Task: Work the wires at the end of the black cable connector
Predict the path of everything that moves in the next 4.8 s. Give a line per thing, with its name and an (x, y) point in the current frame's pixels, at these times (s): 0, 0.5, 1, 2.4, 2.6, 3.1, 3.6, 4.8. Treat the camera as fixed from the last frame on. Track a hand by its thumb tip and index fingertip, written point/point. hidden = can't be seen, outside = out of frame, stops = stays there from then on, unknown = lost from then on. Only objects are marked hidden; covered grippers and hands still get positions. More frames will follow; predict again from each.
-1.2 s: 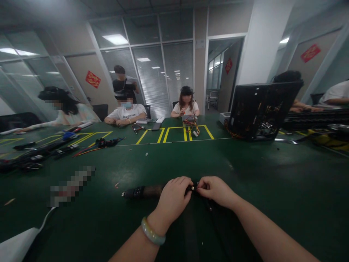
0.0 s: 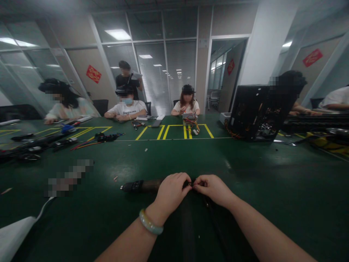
right hand: (195, 187)/(194, 189) (195, 187)/(195, 188) (196, 187)/(195, 189) (195, 187)/(194, 188) (195, 187)/(194, 188) (196, 187)/(195, 188) (196, 188)/(197, 188) (191, 185)/(190, 181)

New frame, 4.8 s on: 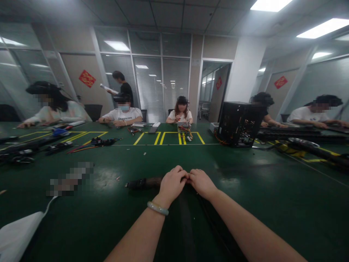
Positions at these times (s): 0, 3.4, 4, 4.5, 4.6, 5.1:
black and brown cylindrical tool with cable: (158, 182) (202, 194) (180, 171) (177, 173) stops
left hand: (186, 179)/(187, 180) (187, 179)/(211, 222) (165, 166)/(167, 172) (161, 163)/(161, 167) (162, 164)/(161, 168) (160, 164)/(159, 165)

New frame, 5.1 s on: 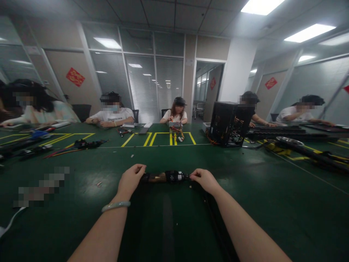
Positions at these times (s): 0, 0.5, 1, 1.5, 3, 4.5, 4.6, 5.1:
black and brown cylindrical tool with cable: (161, 177) (160, 176) (158, 177) (161, 177) (148, 179) (144, 181) stops
left hand: (145, 167)/(145, 168) (130, 157)/(149, 151) (124, 159)/(145, 149) (167, 174)/(167, 168) (171, 183)/(174, 177) (171, 185)/(172, 183) stops
right hand: (192, 177)/(191, 178) (191, 171)/(191, 175) (189, 193)/(192, 193) (191, 174)/(192, 179) (180, 181)/(181, 183) (179, 186)/(179, 187) (178, 187)/(178, 188) (180, 188)/(181, 190)

